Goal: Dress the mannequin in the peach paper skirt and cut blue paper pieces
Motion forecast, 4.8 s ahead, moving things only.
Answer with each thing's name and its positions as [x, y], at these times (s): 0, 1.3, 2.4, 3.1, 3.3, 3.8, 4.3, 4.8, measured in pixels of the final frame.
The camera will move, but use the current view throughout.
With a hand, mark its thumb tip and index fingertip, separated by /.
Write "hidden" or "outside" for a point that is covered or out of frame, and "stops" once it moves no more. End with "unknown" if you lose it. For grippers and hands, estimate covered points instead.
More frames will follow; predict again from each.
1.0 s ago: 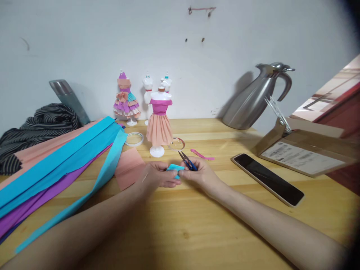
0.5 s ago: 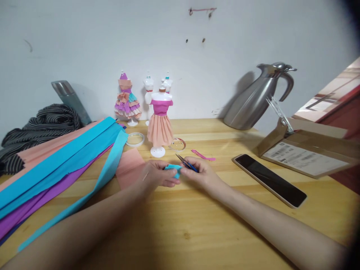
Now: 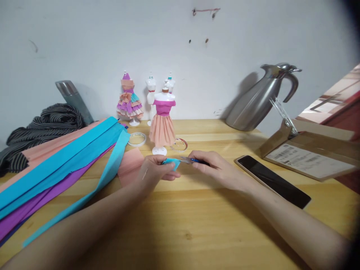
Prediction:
blue-handled thread snips: [191, 160] [191, 167] [190, 167] [190, 168] [190, 168] [189, 168] [189, 169] [186, 166]
left hand: [181, 163]/[176, 166] [184, 171]/[182, 168] [182, 171]/[182, 170] [181, 171]/[182, 169] [182, 171]/[182, 169] [184, 172]/[182, 170] stops
right hand: [191, 163]/[194, 169] [186, 170]/[194, 177] [186, 172]/[193, 178] [185, 172]/[191, 178] [185, 172]/[191, 179] [185, 172]/[194, 180] [185, 172]/[198, 180] [186, 168]/[200, 175]

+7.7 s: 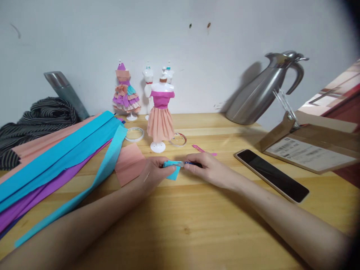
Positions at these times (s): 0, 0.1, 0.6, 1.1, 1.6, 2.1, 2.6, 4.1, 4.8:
small blue paper piece: [173, 170] [173, 170] [173, 171] [174, 173] [175, 175] [174, 171] [173, 169] [175, 177] [176, 177]

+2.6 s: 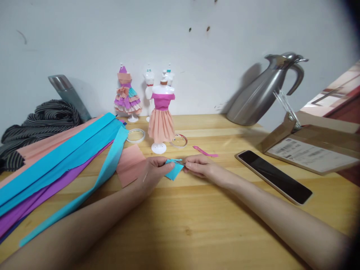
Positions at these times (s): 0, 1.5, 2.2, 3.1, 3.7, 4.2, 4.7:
small blue paper piece: [174, 170] [176, 178] [177, 178] [176, 177] [176, 179] stops
left hand: [178, 165]/[176, 171] [179, 171]/[173, 180] [181, 172]/[171, 179] [180, 172]/[177, 178] [183, 175]/[183, 168] [184, 174]/[183, 173] [184, 176]/[184, 170]
right hand: [183, 164]/[188, 173] [180, 169]/[191, 177] [181, 168]/[193, 177] [184, 167]/[191, 176] [182, 169]/[192, 177] [181, 170]/[182, 179] [181, 169]/[182, 179]

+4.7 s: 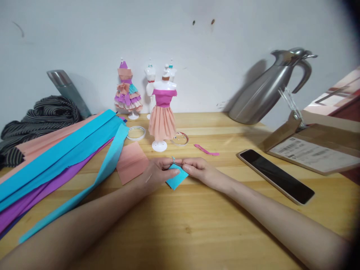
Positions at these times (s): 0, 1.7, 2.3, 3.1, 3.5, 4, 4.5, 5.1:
small blue paper piece: [177, 178] hidden [175, 169] [179, 159] [179, 166] [181, 163] [185, 162] [179, 154]
blue-handled thread snips: [181, 165] [193, 153] hidden hidden hidden hidden hidden hidden
right hand: [181, 167]/[183, 177] [192, 155]/[187, 158] [186, 158]/[188, 161] [184, 158]/[183, 159] [185, 164]/[179, 160] [189, 153]/[188, 159] [191, 150]/[191, 157] [191, 152]/[191, 155]

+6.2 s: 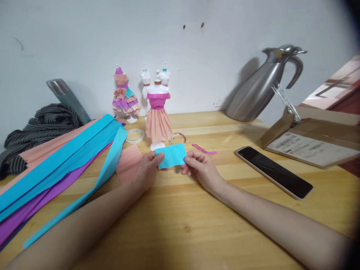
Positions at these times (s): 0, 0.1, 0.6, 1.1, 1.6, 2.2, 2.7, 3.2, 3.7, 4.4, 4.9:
small blue paper piece: [171, 156] [170, 158] [168, 161] [168, 162] [173, 169] [178, 173] [176, 172] [178, 165] [179, 161] [174, 168] [174, 168]
left hand: [166, 153]/[167, 161] [170, 157]/[170, 163] [170, 157]/[166, 165] [170, 158]/[169, 168] [173, 164]/[176, 162] [189, 188]/[181, 156] [176, 166]/[173, 172] [179, 165]/[176, 166] [177, 161]/[174, 168] [178, 166]/[176, 172] [173, 160]/[172, 170]
right hand: [183, 158]/[185, 162] [181, 160]/[183, 164] [188, 161]/[184, 160] [186, 159]/[185, 162] [177, 182]/[175, 178] [176, 172]/[174, 175] [175, 172]/[178, 175] [178, 163]/[182, 165] [178, 162]/[187, 167] [176, 170]/[186, 178] [176, 167]/[189, 176]

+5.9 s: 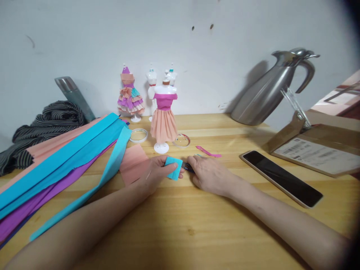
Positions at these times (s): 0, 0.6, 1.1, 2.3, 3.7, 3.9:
blue-handled thread snips: [188, 167] [189, 156] [192, 158] [191, 163] [188, 162] [188, 162]
right hand: [196, 172]/[190, 168] [195, 161]/[188, 159] [188, 160]/[191, 167] [185, 165]/[187, 172] [186, 163]/[191, 173] [187, 163]/[190, 173]

